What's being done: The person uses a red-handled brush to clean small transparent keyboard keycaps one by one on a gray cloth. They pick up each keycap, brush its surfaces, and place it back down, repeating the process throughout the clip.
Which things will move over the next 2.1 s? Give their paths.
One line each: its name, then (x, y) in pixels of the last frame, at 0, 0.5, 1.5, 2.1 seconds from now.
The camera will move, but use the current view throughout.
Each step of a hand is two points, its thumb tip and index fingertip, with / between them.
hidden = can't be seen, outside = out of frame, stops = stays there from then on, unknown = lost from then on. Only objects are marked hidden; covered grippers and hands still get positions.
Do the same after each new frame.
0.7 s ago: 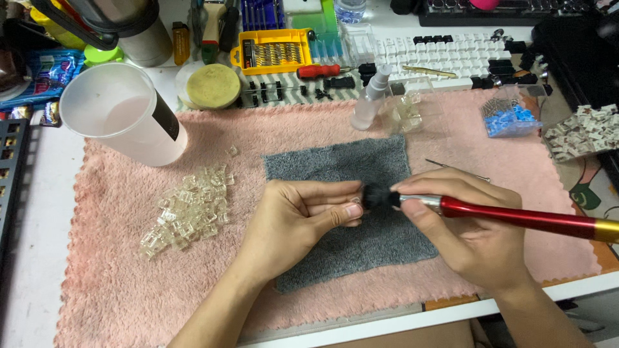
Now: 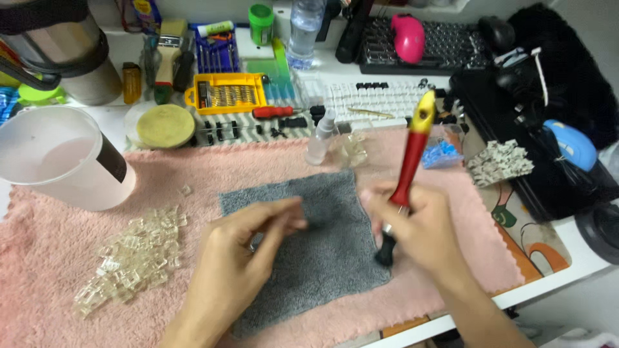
red-handled brush: (406, 179) (416, 157) (410, 276) (408, 306)
small transparent keycap: (277, 247) (249, 258) hidden hidden
left hand: (291, 219)/(304, 205) (247, 270)/(253, 247) (322, 291)/(303, 281) (322, 295)/(307, 258)
right hand: (365, 198)/(361, 200) (380, 163)/(369, 158) (337, 285)/(330, 270) (332, 311)/(325, 295)

